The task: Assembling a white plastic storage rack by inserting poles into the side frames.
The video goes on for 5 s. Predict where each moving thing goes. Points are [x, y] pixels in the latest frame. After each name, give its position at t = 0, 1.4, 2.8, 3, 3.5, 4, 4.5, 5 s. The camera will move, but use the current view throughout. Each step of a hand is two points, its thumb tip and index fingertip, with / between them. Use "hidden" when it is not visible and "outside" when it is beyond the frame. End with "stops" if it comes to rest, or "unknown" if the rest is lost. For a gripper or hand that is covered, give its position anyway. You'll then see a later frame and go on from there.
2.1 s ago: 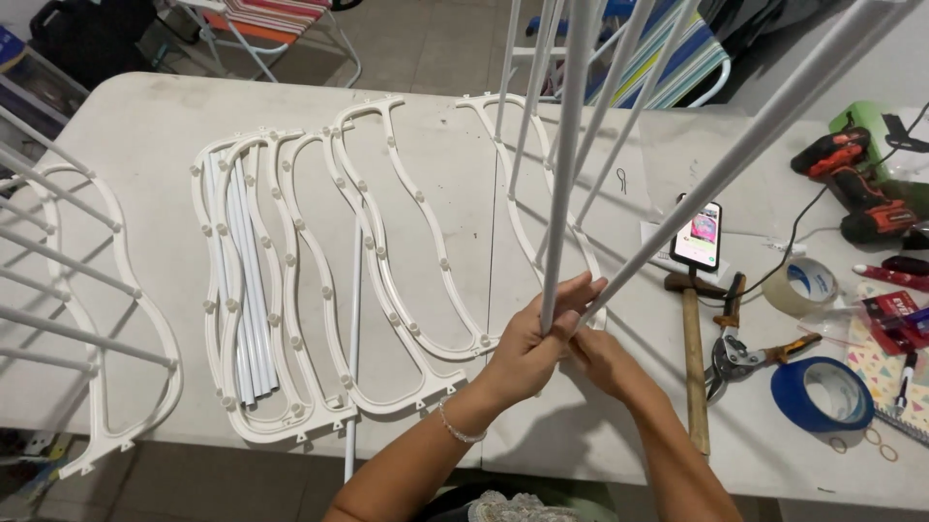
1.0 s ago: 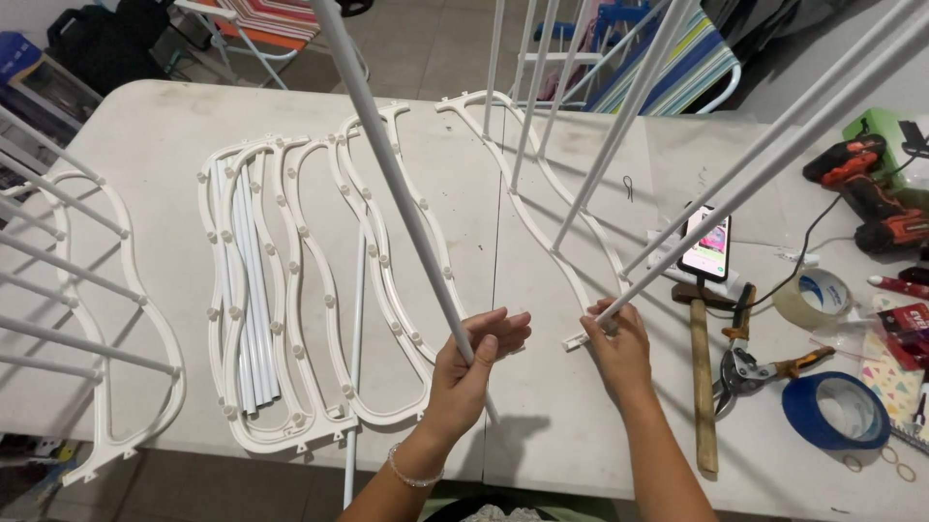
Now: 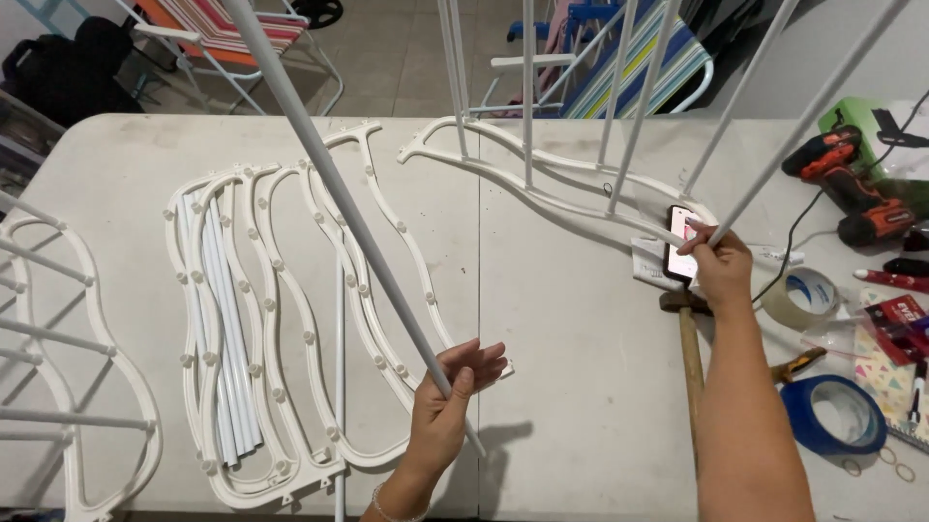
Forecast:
white wavy side frame fitted with poles: [559, 188] [536, 141] [538, 148] stops
white pole: [337, 196] [335, 199] [257, 333] [217, 368] outside outside [254, 390] [317, 309]
white wavy plastic side frame: [389, 268] [389, 268] [389, 268] [389, 268] [386, 272] [437, 275] [457, 293] [512, 312]
left hand: [467, 371]/[479, 344] [466, 352]/[473, 332] [417, 437]/[428, 411] [382, 443]/[391, 417] [249, 519]/[297, 480] [295, 493]/[333, 463] [386, 416]/[421, 410] [394, 358]/[419, 351]
right hand: [698, 244]/[687, 244] [693, 179]/[697, 160] [730, 283]/[707, 256] [651, 287]/[642, 268] [443, 402]/[444, 378] [525, 395]/[532, 376] [560, 406]/[573, 398] [653, 428]/[658, 428]

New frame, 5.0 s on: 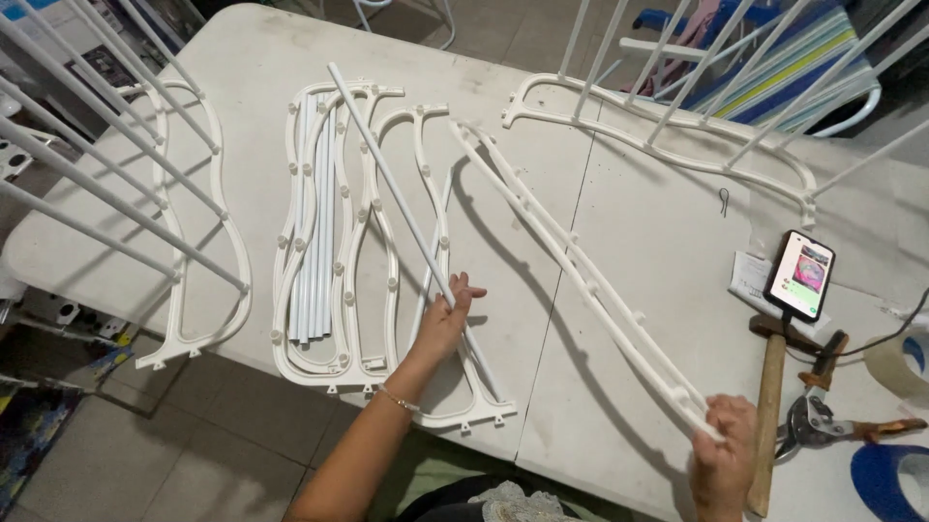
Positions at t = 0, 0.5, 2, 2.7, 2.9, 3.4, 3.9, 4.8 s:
white pole: [409, 225] [486, 187] outside [831, 434] [767, 426] [772, 433] stops
white wavy plastic side frame: [588, 283] [552, 325] [545, 278] [547, 294] stops
white wavy plastic side frame: [421, 268] [421, 268] [421, 268] [421, 268] [421, 268] [421, 268] [409, 248] [455, 227]
white pole: [421, 304] [421, 304] [421, 304] [421, 304] [421, 304] [420, 290] [418, 291] [371, 192]
left hand: [467, 290]/[486, 294] [564, 315]/[591, 322] [631, 429]/[613, 351] [616, 407]/[605, 350] [501, 331]/[491, 299] [401, 328]/[408, 328] [417, 310]/[397, 309] [342, 343]/[337, 341]
right hand: [701, 431]/[702, 435] [622, 462]/[632, 421] [724, 414]/[721, 420] [719, 428]/[700, 423] [731, 428]/[771, 431] [569, 412]/[570, 394] [463, 399]/[462, 376] [506, 379]/[500, 365]

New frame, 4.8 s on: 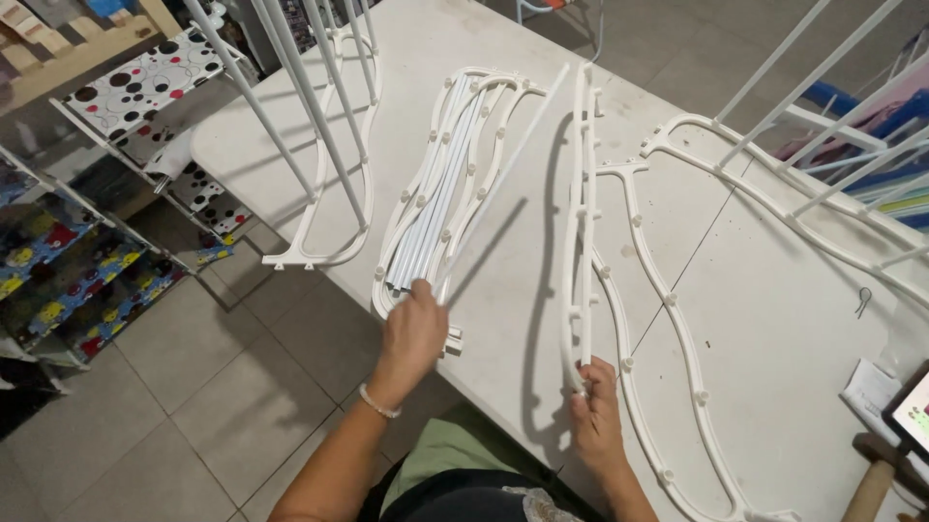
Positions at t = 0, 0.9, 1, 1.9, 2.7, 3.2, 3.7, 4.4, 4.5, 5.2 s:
white wavy plastic side frame: [581, 232] [516, 215] [520, 215] [521, 227] stops
white wavy plastic side frame: [450, 203] [495, 212] [500, 212] [510, 222] stops
white pole: [504, 177] [527, 151] [537, 154] hidden hidden hidden hidden hidden hidden hidden
bunch of white poles: [438, 186] [438, 186] [438, 186] [445, 162] [478, 109] [742, 225] [504, 139] [544, 148] stops
white pole: hidden hidden hidden hidden hidden [829, 269] [850, 131] [780, 101] [759, 95] [727, 72]
left hand: [430, 305]/[427, 302] [463, 289]/[455, 298] [473, 289]/[462, 297] [427, 234]/[408, 214] [461, 233]/[438, 245] [639, 360]/[635, 365] [547, 328]/[549, 337] [555, 334]/[556, 345] stops
right hand: [578, 394]/[572, 379] [500, 359]/[511, 336] [498, 359]/[521, 322] [539, 372]/[545, 335] [586, 391]/[591, 362] [645, 347]/[621, 344] [700, 177]/[690, 184] [673, 172]/[669, 179] [667, 167]/[669, 172] [653, 165]/[657, 172]

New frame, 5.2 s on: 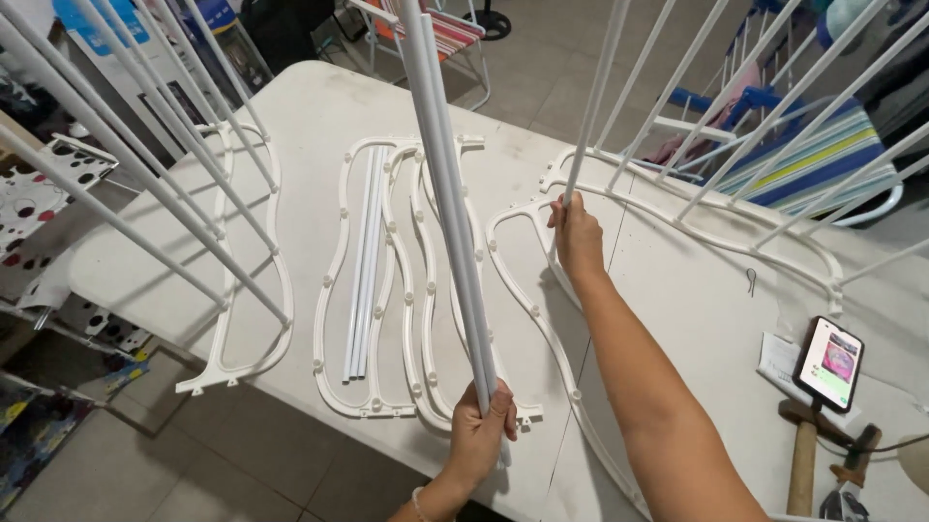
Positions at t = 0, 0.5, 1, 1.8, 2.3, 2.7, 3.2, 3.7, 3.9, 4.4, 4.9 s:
bunch of white poles: [453, 218] [445, 218] [439, 229] [517, 288] [522, 298] [500, 280] [494, 257] [481, 254] [482, 249] [486, 248] [496, 247]
white pole: [592, 116] [621, 105] [627, 104] [588, 182] stops
white pole: hidden hidden hidden hidden hidden hidden [606, 240] [799, 266] [767, 237] [694, 222] [762, 232]
left hand: [504, 387]/[508, 397] [502, 391]/[505, 403] [496, 393]/[501, 401] [540, 405]/[555, 408] [540, 405]/[555, 405] [531, 408]/[538, 403] [537, 401]/[551, 382] [527, 405]/[539, 385] [525, 401]/[539, 383] [532, 390]/[545, 374] [536, 383]/[550, 370]
right hand: [555, 200]/[560, 205] [571, 195]/[573, 201] [564, 201]/[579, 191] outside unknown

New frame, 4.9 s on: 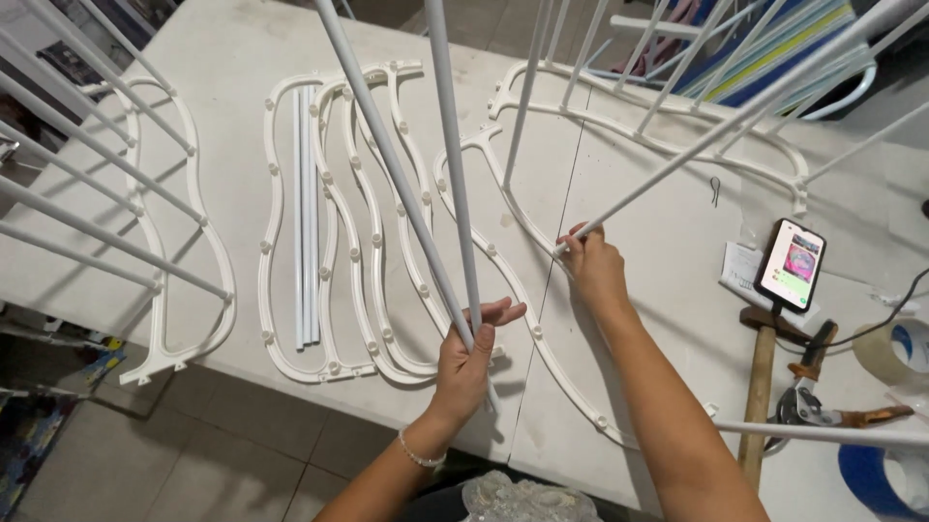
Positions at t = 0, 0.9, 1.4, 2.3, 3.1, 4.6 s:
bunch of white poles: [428, 181] [426, 180] [411, 183] [467, 121] [341, 177] [239, 197]
white pole: [718, 130] [657, 119] [667, 112] [625, 231] [449, 240] [547, 33]
left hand: [485, 320]/[500, 305] [483, 327]/[500, 311] [473, 334]/[488, 319] [522, 282]/[518, 265] [464, 281]/[453, 289] [409, 343]/[396, 362]
right hand: [564, 234]/[571, 237] [562, 237]/[562, 242] [570, 216]/[564, 222] [570, 414]/[552, 423] [558, 434]/[540, 427] [456, 141]/[463, 145]

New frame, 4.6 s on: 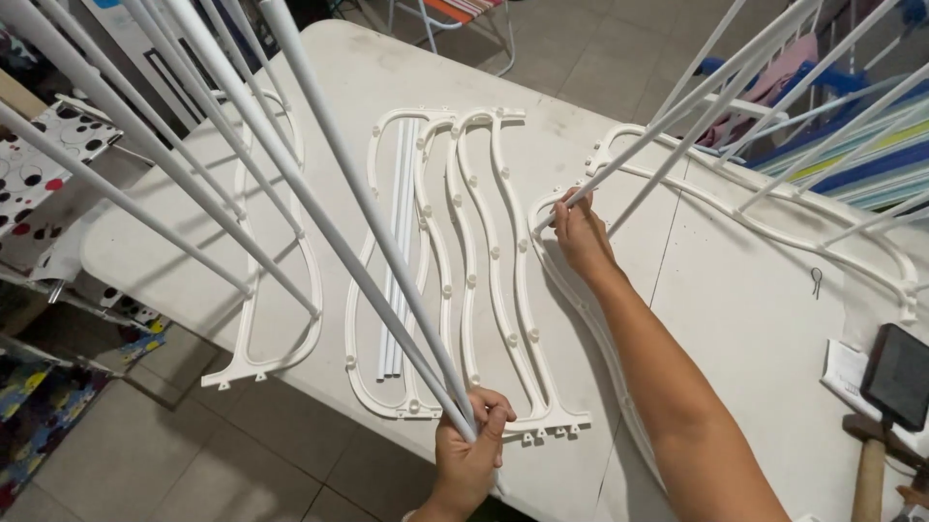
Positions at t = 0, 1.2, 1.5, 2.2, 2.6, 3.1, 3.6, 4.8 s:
bunch of white poles: [356, 232] [379, 230] [390, 230] [383, 228] [384, 228] [389, 228] [389, 230] [378, 227]
white pole: [675, 116] [606, 100] [611, 102] [595, 93] [623, 92] [605, 90] [600, 92] [591, 123]
left hand: [498, 407]/[482, 424] [508, 387]/[495, 402] [511, 385]/[498, 400] [504, 393]/[490, 406] [505, 390]/[492, 405] [507, 380]/[494, 393] [507, 381]/[494, 395] [509, 391]/[528, 387]
right hand: [559, 202]/[562, 206] [539, 212]/[553, 204] [535, 218]/[552, 210] [530, 207]/[539, 204] [558, 155]/[551, 188] [551, 158]/[568, 174] [560, 146]/[557, 174] [555, 294]/[535, 305]

